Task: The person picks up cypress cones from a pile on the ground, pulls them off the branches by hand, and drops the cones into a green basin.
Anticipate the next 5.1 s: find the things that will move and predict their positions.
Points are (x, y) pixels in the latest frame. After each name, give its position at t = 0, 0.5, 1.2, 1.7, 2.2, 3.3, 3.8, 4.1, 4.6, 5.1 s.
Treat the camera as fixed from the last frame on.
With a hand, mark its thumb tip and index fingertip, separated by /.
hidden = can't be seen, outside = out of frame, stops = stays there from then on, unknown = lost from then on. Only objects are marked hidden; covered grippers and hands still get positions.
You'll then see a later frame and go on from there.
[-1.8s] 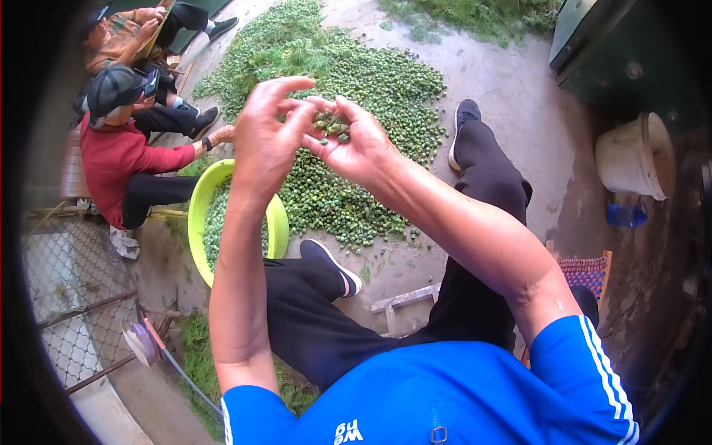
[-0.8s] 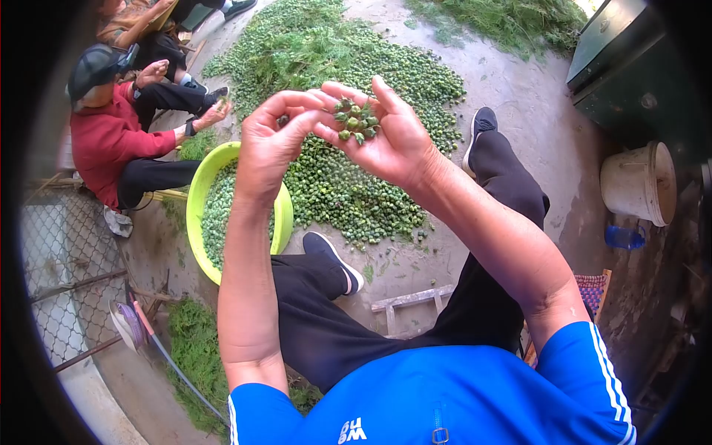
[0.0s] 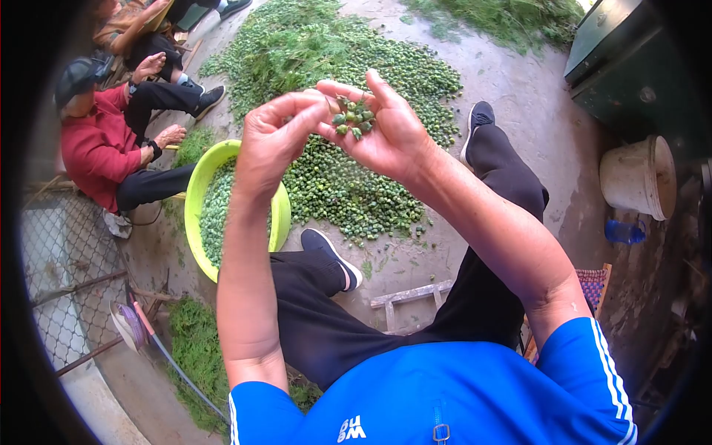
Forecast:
handful of green cypress cones: (353, 117) (349, 127) (355, 119) (360, 129) (348, 118) hidden hidden (355, 125) (350, 130) (336, 164)
left hand: (322, 114)/(327, 115) (341, 122)/(346, 100) (348, 137)/(345, 130) (359, 119)/(359, 113) (304, 92)/(310, 93) (376, 109)/(360, 106) (346, 107)/(367, 110) (337, 100)/(367, 95) (324, 103)/(360, 97) (337, 134)/(350, 137)
right hand: (374, 69)/(320, 88) (367, 74)/(319, 96) (381, 67)/(319, 89) (375, 69)/(317, 93) (379, 69)/(316, 88) (384, 82)/(345, 93) (344, 96)/(327, 90) (401, 46)/(378, 49) (371, 118)/(360, 104) (362, 136)/(357, 126)

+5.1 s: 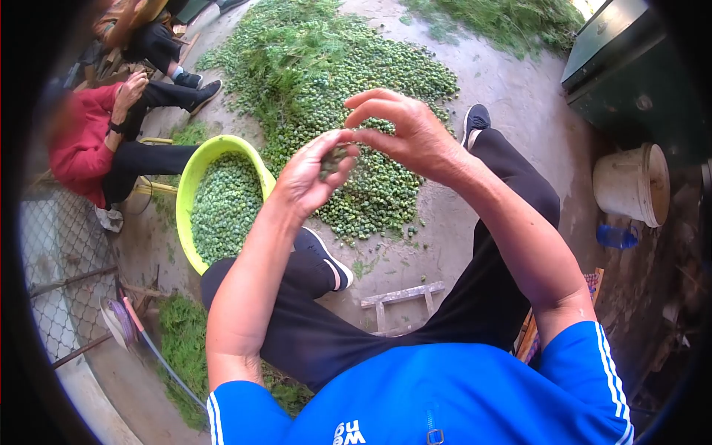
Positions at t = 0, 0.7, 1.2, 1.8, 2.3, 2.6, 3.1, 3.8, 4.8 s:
handful of green cypress cones: hidden hidden hidden hidden (330, 155) (344, 105) (369, 102) (362, 107) (352, 127)
left hand: (333, 132)/(346, 135) (265, 190)/(258, 173) (310, 174)/(307, 159) (321, 142)/(303, 130) (333, 142)/(331, 143) (338, 86)/(346, 84) (311, 80)/(317, 71) (337, 111)/(336, 106) (339, 102)/(346, 86)
right hand: (359, 134)/(354, 124) (392, 121)/(386, 115) (394, 137)/(392, 129) (398, 179)/(388, 159) (380, 156)/(379, 146) (392, 90)/(365, 103) (393, 70)/(355, 67) (388, 71)/(341, 71) (375, 83)/(337, 97)

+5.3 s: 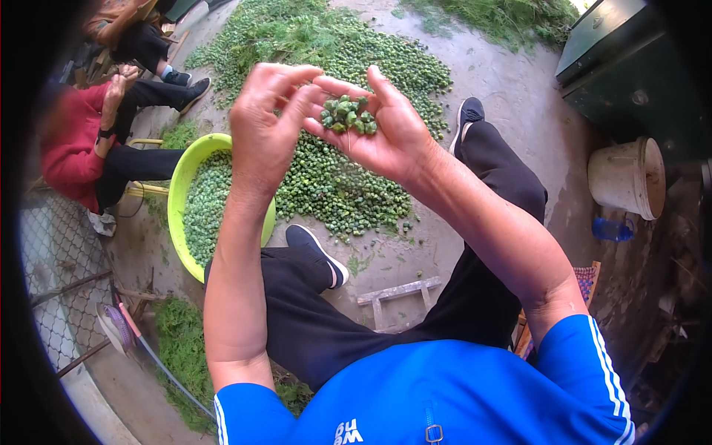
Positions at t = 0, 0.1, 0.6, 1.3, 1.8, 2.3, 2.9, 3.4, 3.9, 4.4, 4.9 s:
handful of green cypress cones: (348, 116) (354, 114) (357, 108) (350, 118) (351, 116) (360, 107) (367, 105) (366, 105) (365, 107) (365, 110) (374, 104)
left hand: (308, 91)/(315, 67) (336, 108)/(349, 87) (291, 79)/(299, 73) (334, 102)/(334, 91) (326, 88)/(326, 85) (336, 107)/(341, 90) (356, 109)/(348, 96) (354, 115)/(351, 88) (354, 115)/(353, 91) (358, 116)/(350, 97) (314, 97)/(314, 81)
right hand: (374, 69)/(318, 83) (377, 68)/(321, 79) (383, 66)/(327, 77) (377, 69)/(320, 82) (379, 69)/(322, 83) (388, 63)/(330, 70) (393, 72)/(345, 68) (393, 67)/(344, 66) (389, 70)/(342, 68) (391, 69)/(345, 73) (396, 66)/(346, 64)

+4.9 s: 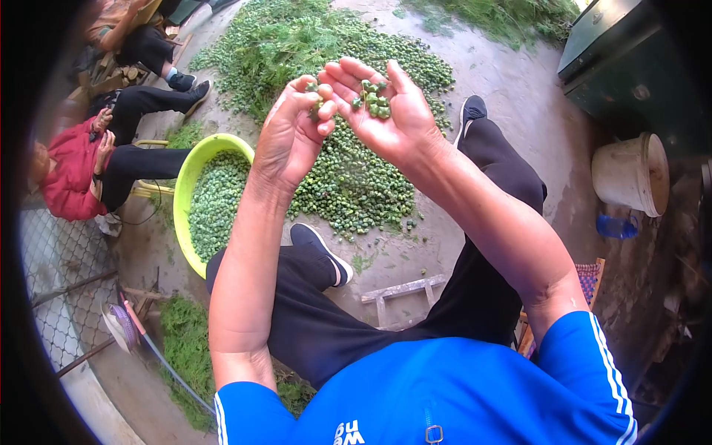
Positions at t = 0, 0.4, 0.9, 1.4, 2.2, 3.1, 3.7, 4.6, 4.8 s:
handful of green cypress cones: (373, 100) (370, 97) (373, 100) (342, 115) (340, 120) (345, 114) (310, 136) (232, 126) hidden
left hand: (313, 94)/(314, 78) (311, 90)/(320, 81) (245, 122)/(245, 111) (295, 118)/(299, 95) (354, 124)/(355, 103) (320, 103)/(325, 98) (325, 103)/(331, 96) (229, 114)/(233, 97) (191, 162)/(193, 157)
right hand: (393, 63)/(344, 62) (394, 59)/(343, 58) (394, 62)/(337, 63) (365, 66)/(302, 87) (367, 73)/(315, 91) (369, 65)/(313, 83) (373, 64)/(318, 84) (372, 49)/(331, 76) (385, 50)/(394, 29)

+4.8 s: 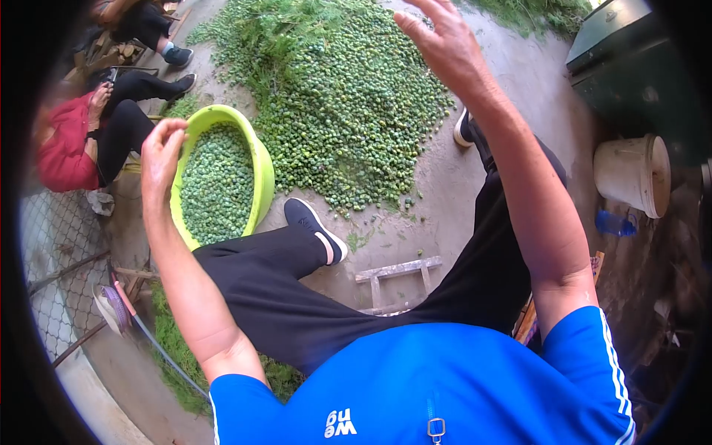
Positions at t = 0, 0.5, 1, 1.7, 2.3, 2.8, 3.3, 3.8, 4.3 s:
handful of green cypress cones: hidden hidden hidden hidden (326, 144) (331, 133) (340, 114) (360, 77) (352, 59)
left hand: (182, 131)/(184, 126) (253, 154)/(252, 134) (302, 169)/(302, 155) (338, 140)/(319, 127) (333, 131)/(331, 129) (365, 119)/(369, 111) (374, 147)/(375, 137) (369, 88)/(382, 71) (320, 41)/(329, 29)
right hand: (399, 12)/outside (374, 105)/(386, 99) (424, 96)/(431, 96) (432, 120)/(427, 100) (423, 116)/(422, 99) (370, 64)/(360, 75) (321, 109)/(313, 84) (378, 39)/(352, 41) (376, 25)/(324, 27)

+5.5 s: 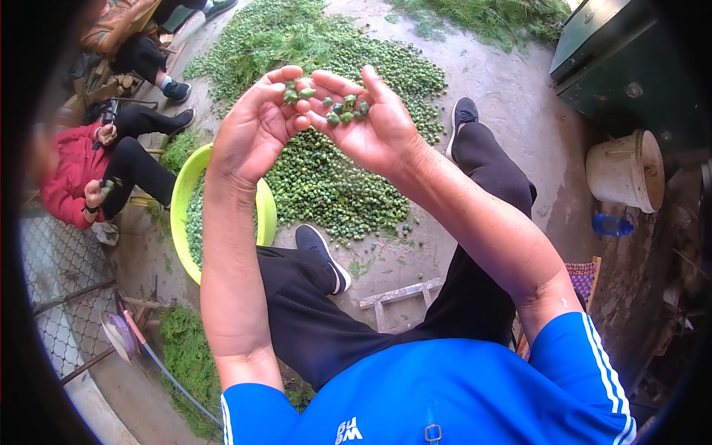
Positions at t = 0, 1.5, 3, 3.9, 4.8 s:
handful of green cypress cones: (343, 109) (351, 105) (338, 116) (338, 125) (301, 123)
left hand: (279, 83)/(297, 73) (351, 121)/(345, 101) (344, 130)/(335, 107) (346, 134)/(342, 113) (276, 105)/(313, 87)
right hand: (370, 65)/(314, 77) (367, 68)/(321, 73) (365, 72)/(309, 90) (362, 77)/(306, 97) (360, 77)/(312, 95)

